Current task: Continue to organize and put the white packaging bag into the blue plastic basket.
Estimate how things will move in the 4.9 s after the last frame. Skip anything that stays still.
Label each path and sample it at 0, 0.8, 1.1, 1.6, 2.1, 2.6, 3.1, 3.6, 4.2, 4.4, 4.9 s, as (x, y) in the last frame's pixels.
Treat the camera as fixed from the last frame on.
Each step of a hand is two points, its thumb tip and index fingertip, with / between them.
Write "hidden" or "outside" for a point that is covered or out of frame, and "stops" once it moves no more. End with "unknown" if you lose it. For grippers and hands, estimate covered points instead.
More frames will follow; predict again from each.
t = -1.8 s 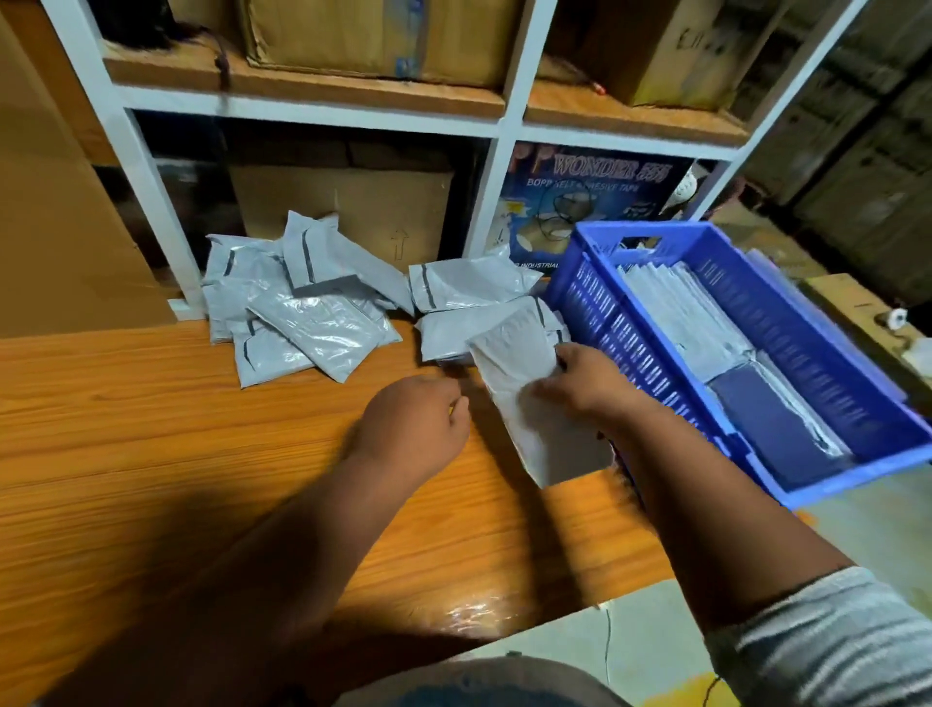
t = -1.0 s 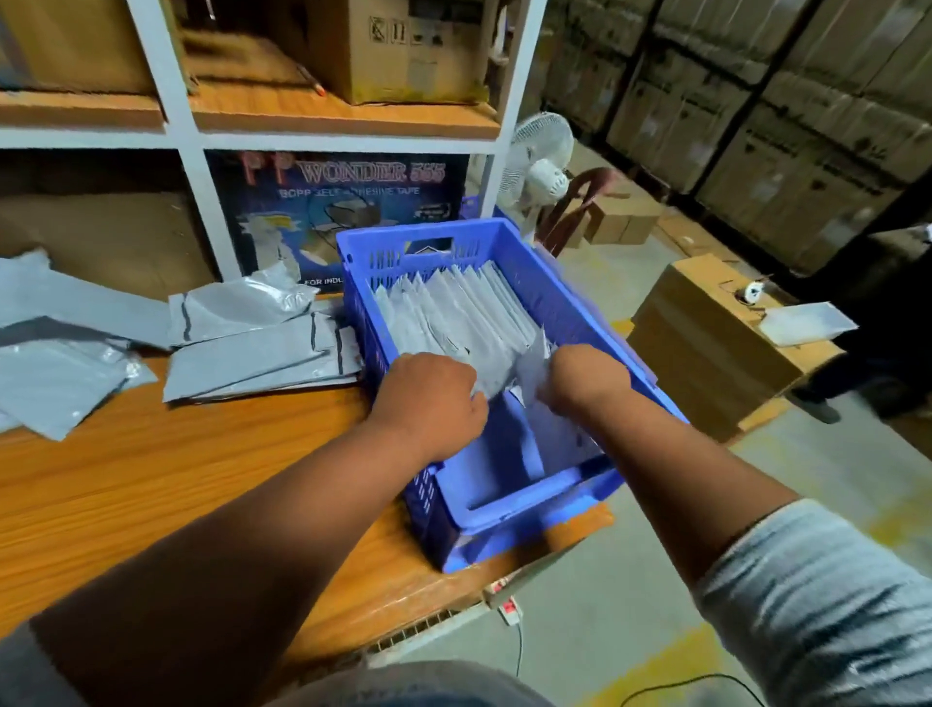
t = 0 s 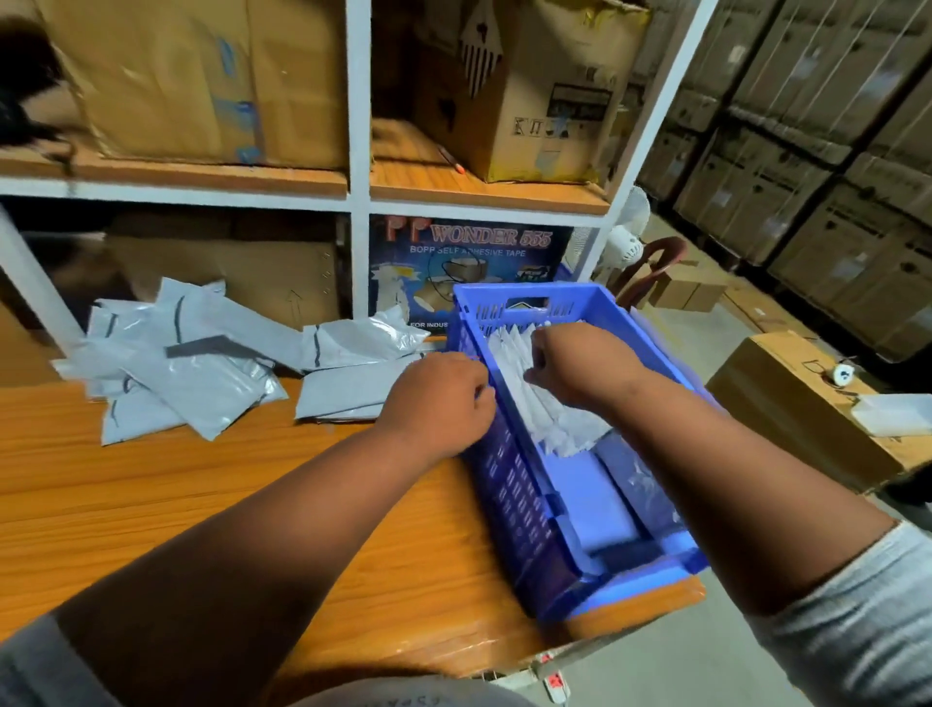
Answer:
white packaging bag: (197, 386) (194, 387) (204, 391) (249, 538) (301, 581) (293, 591) (316, 572) (313, 569) (311, 563) (313, 559) (310, 555)
left hand: (487, 389)/(472, 402) (114, 425)/(69, 446) (100, 419)/(62, 445) (167, 503)/(169, 485) (253, 551)/(230, 517) (263, 554)/(233, 524) (295, 552)/(267, 513) (302, 547)/(270, 517) (340, 605)/(328, 540) (337, 600)/(321, 538) (289, 626)/(269, 573)
right hand: (526, 373)/(548, 366) (181, 410)/(205, 384) (176, 398)/(215, 363) (282, 557)/(270, 513) (301, 577)/(311, 557) (278, 546)/(286, 505) (317, 538)/(316, 497) (312, 541)/(316, 502) (349, 592)/(345, 532) (343, 591)/(343, 524) (300, 630)/(282, 559)

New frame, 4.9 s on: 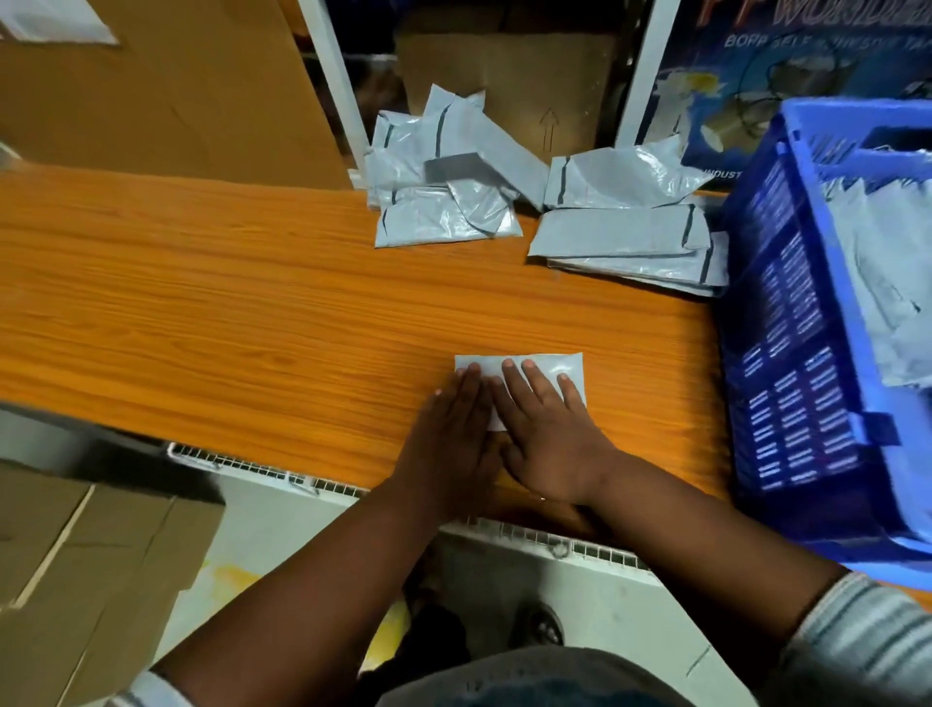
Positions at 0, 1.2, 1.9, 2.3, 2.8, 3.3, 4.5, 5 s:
white packaging bag: (520, 388) (515, 389) (810, 282) outside outside outside stops
white packaging bag: (481, 143) (481, 143) (481, 143) (481, 143) (481, 143) (481, 143) (490, 119) (495, 203)
left hand: (493, 438)/(484, 390) (481, 403)/(456, 360) (831, 301)/(783, 314) outside/(923, 406) outside/(920, 395) (907, 294)/(888, 309) (415, 132)/(402, 152) (410, 180)/(422, 195)
right hand: (504, 444)/(496, 381) (514, 413)/(548, 364) outside outside outside outside (485, 100)/(484, 114) (510, 179)/(508, 191)

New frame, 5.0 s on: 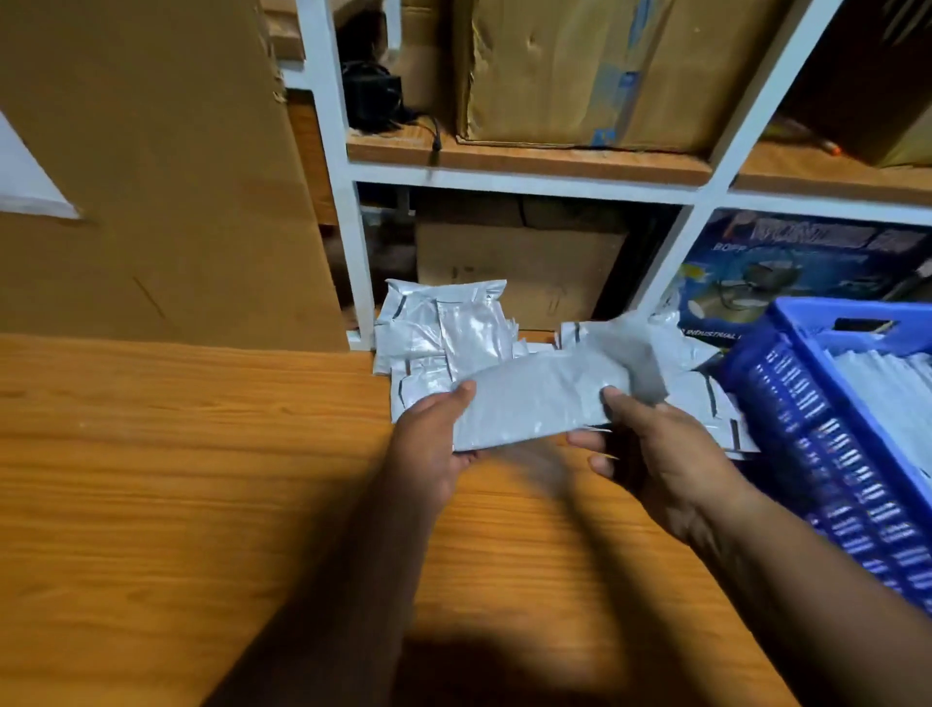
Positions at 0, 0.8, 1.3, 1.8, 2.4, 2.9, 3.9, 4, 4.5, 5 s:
white packaging bag: (550, 391) (595, 587) (596, 574) (609, 580) (609, 582) (626, 595) (624, 592) (628, 592) (628, 590) (608, 572)
left hand: (473, 381)/(479, 390) (521, 524)/(472, 497) (518, 532)/(472, 497) (570, 542)/(528, 496) (565, 547)/(528, 497) (649, 632)/(630, 553) (579, 651)/(546, 571) (582, 639)/(550, 560) (578, 625)/(539, 546) (536, 603)/(516, 530)
right hand: (602, 393)/(591, 399) (659, 541)/(664, 528) (553, 540)/(551, 494) (577, 538)/(568, 508) (594, 554)/(591, 500) (661, 616)/(650, 543) (584, 627)/(562, 560) (589, 611)/(567, 567) (672, 590)/(677, 529) (640, 588)/(646, 516)

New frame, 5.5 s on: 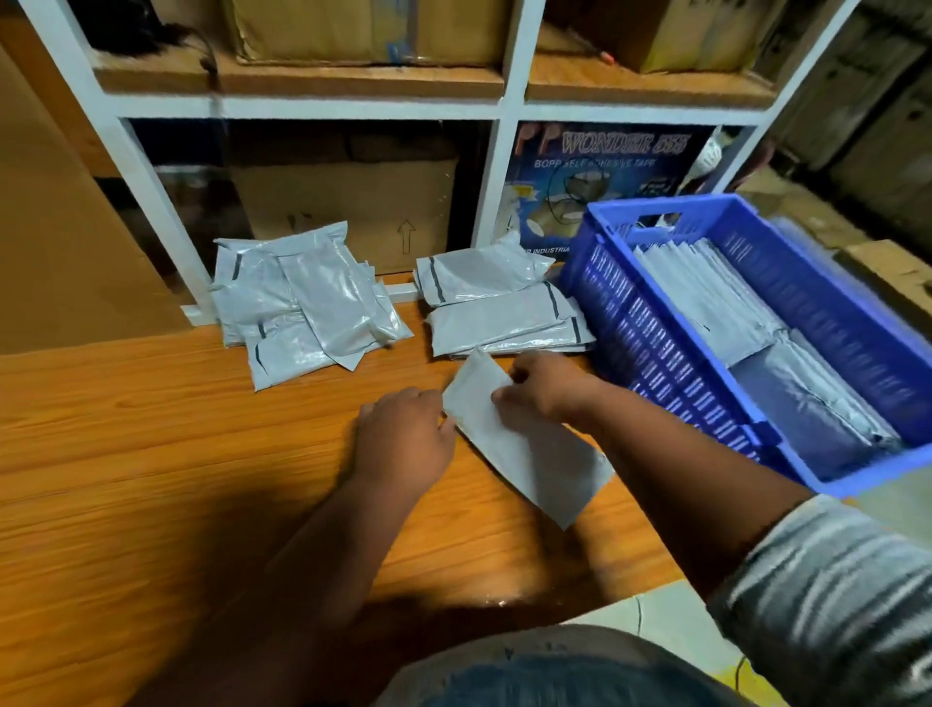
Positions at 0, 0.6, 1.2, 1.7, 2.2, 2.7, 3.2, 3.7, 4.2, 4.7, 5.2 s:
white packaging bag: (524, 437) (852, 318) (807, 405) (812, 411) (790, 419) (788, 410) stops
white packaging bag: (335, 302) (335, 302) (335, 302) (335, 302) (335, 302) (335, 302) (335, 302) (335, 303) (351, 293) (455, 473) (478, 490)
left hand: (450, 415)/(439, 411) (738, 330)/(724, 335) (762, 348)/(739, 356) (763, 350)/(739, 355) (765, 354)/(744, 356) (768, 330)/(732, 336) (533, 297)/(510, 302) (272, 391)/(260, 402) (284, 354)/(285, 366) (430, 501)/(413, 464) (467, 518)/(449, 467)
right hand: (494, 395)/(513, 393) (875, 260)/(896, 268) (820, 383)/(807, 374) (812, 370)/(799, 355) (795, 452)/(741, 411) (803, 424)/(753, 378) (582, 318)/(563, 295) (329, 327)/(357, 295) (363, 314)/(373, 306) (482, 512)/(462, 469) (536, 505)/(520, 464)

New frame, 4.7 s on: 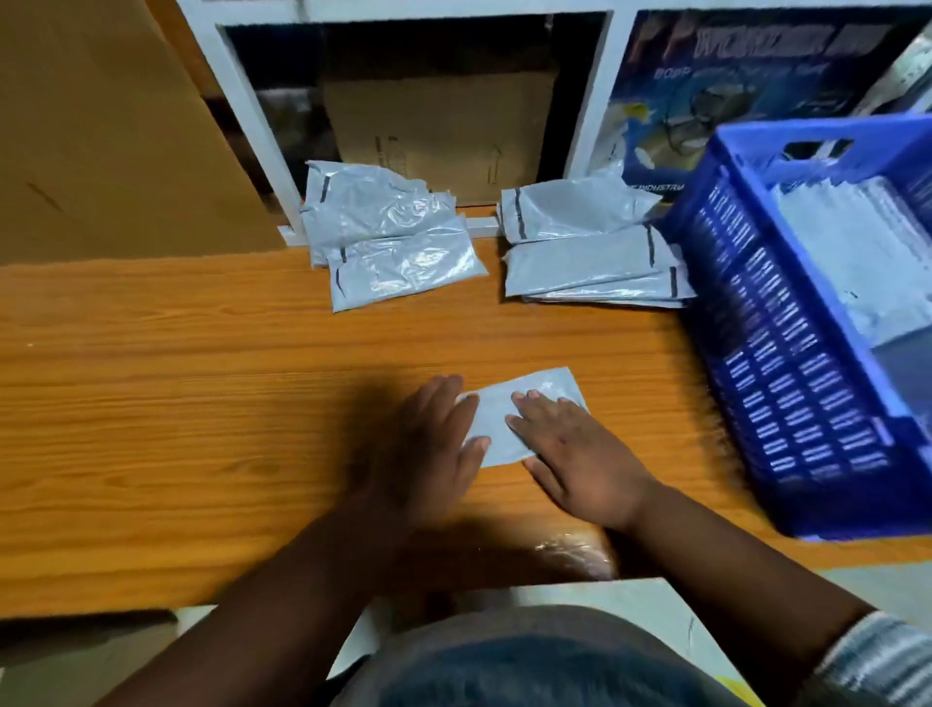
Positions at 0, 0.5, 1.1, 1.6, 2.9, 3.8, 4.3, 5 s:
white packaging bag: (513, 417) (538, 441) (517, 443) (525, 441) (538, 444) (539, 435) (527, 443) (527, 427)
left hand: (479, 438)/(468, 400) (514, 462)/(503, 409) (543, 453)/(527, 399) (529, 437)/(519, 391) (487, 513)/(485, 443) (522, 472)/(516, 418) (496, 473)/(486, 415) (461, 416)/(440, 410)
right hand: (532, 459)/(518, 414) (587, 462)/(577, 418) (553, 446)/(547, 395) (534, 434)/(524, 387) (512, 505)/(506, 437) (537, 462)/(529, 407) (555, 459)/(553, 403) (502, 437)/(517, 389)

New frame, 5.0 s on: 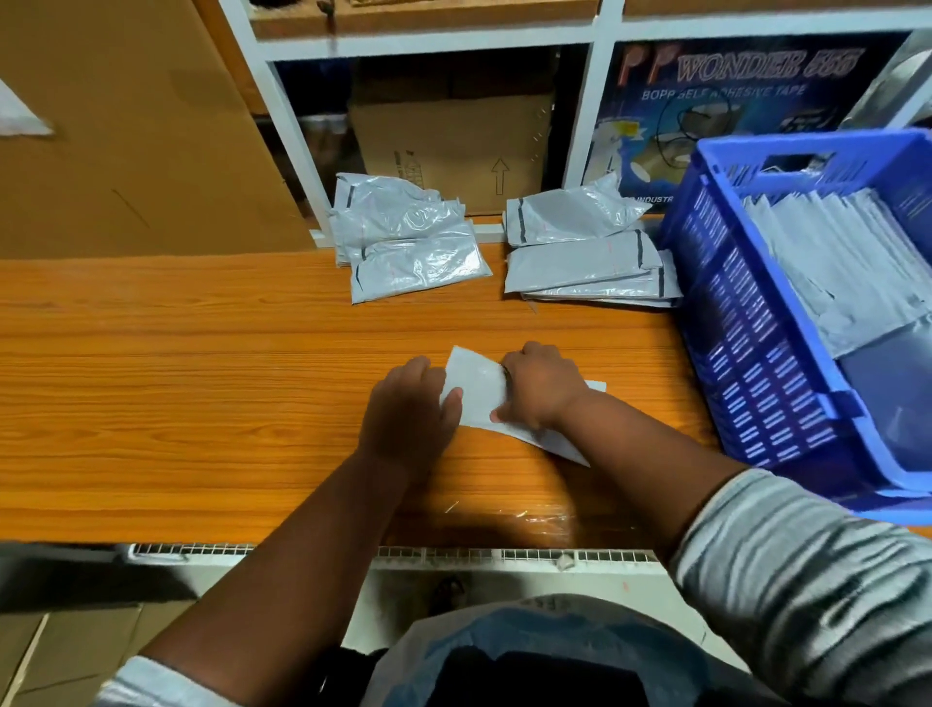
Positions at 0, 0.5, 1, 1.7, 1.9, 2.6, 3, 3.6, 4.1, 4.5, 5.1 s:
white packaging bag: (513, 404) (680, 281) outside outside outside (921, 393) stops
white packaging bag: (418, 264) (418, 264) (418, 264) (418, 264) (418, 264) (418, 264) (418, 264) (428, 274) (457, 331) (508, 412) (498, 422)
left hand: (454, 391)/(437, 388) (606, 281)/(588, 305) outside/(879, 303) (898, 310)/(863, 318) (898, 308)/(863, 319) (786, 232)/(761, 240) (512, 260)/(501, 269) (362, 279)/(338, 268) (366, 344)/(374, 323) (420, 434)/(430, 432) (512, 421)/(506, 390)
right hand: (492, 415)/(510, 375) (677, 238)/(696, 252) outside outside/(881, 370) (930, 438)/(859, 397) (832, 241)/(845, 244) (551, 267)/(551, 265) (433, 253)/(465, 232) (496, 331)/(490, 321) (583, 449)/(588, 442) (528, 419)/(529, 381)

